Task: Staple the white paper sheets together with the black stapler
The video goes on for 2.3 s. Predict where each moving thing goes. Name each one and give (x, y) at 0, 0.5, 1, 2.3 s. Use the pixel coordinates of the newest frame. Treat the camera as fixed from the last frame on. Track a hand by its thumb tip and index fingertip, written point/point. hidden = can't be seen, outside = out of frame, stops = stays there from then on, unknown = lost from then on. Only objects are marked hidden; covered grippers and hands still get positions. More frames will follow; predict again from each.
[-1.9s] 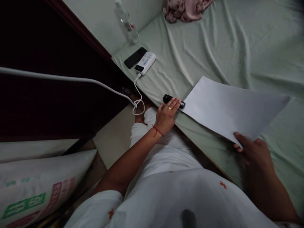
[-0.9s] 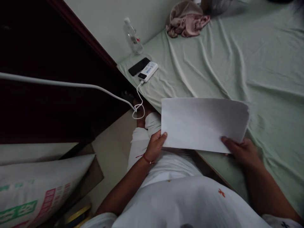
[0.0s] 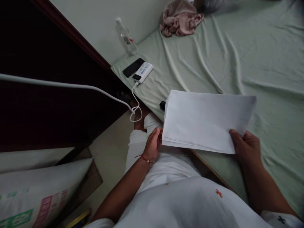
left hand: (163, 129)/(164, 136) (165, 124)/(163, 133) (164, 128)/(164, 135) (165, 126)/(166, 126)
right hand: (229, 130)/(228, 132) (227, 131)/(227, 128) (229, 130)/(228, 128) (227, 136)/(230, 136)

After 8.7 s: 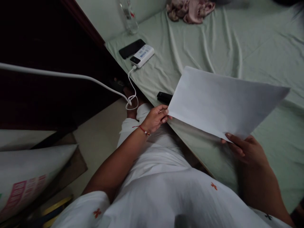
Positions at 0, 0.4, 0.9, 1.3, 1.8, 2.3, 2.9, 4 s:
stack of white paper sheets: (223, 104) (232, 108) (230, 108) (229, 107) (226, 106) (249, 100) (198, 121) (210, 116)
left hand: (173, 110)/(169, 111) (162, 103)/(166, 99) (164, 106)/(178, 97) (164, 107)/(178, 97) (164, 109)/(179, 101) (169, 107)/(174, 97) (169, 127)/(172, 129) (166, 125)/(163, 134)
right hand: (224, 134)/(226, 141) (231, 136)/(229, 143) (229, 135)/(227, 142) (227, 133)/(227, 139) (226, 133)/(226, 140) (243, 131)/(248, 136) (224, 135)/(223, 132) unknown

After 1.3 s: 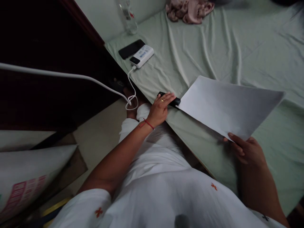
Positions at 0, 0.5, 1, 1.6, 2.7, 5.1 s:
stack of white paper sheets: (228, 107) (225, 106) (248, 100) (197, 121) (209, 116) (206, 120)
black stapler: (170, 99) (170, 100) (162, 98) stops
left hand: (164, 108)/(178, 97) (164, 109)/(179, 101) (168, 107)/(174, 98) (169, 127)/(171, 129) (166, 125)/(163, 135) (168, 120)/(168, 127)
right hand: (227, 133)/(226, 139) (226, 133)/(225, 140) (243, 131)/(247, 136) (224, 135)/(223, 132) unknown

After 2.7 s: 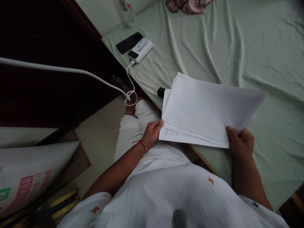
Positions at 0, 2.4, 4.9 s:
stack of white paper sheets: (209, 111) (206, 115) (232, 111)
left hand: (165, 120)/(163, 130) (168, 115)/(168, 123) (195, 106)/(190, 99)

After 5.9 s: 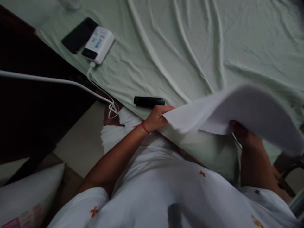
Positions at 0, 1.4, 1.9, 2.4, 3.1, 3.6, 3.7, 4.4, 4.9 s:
stack of white paper sheets: (233, 113) (214, 89) (223, 90) (223, 71) (228, 73) (227, 76) (222, 74) (237, 66) (209, 82)
right hand: (227, 123)/(231, 121) (252, 102)/(248, 100) (252, 96)/(247, 98) (231, 105)/(240, 100) (243, 94)/(249, 89) (236, 102)/(240, 98) (232, 101)/(240, 98) (244, 101)/(256, 98) (223, 116)/(224, 120)

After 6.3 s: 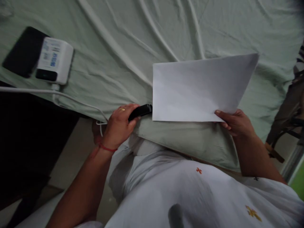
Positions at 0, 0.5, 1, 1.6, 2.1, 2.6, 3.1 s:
stack of white paper sheets: (199, 90) (194, 89) (194, 90) (193, 91) (219, 79) (234, 72) (243, 81)
left hand: (138, 116)/(143, 107) (137, 116)/(144, 110) (136, 119)/(146, 108) (153, 110)/(153, 96) (152, 127)/(145, 103) (137, 113)/(130, 93) (131, 117)/(111, 101)
right hand: (214, 112)/(224, 119) (209, 110)/(219, 116) (208, 112)/(217, 116) (206, 113)/(215, 116) (219, 107)/(226, 112) (226, 106)/(228, 116) (229, 112)/(233, 120)

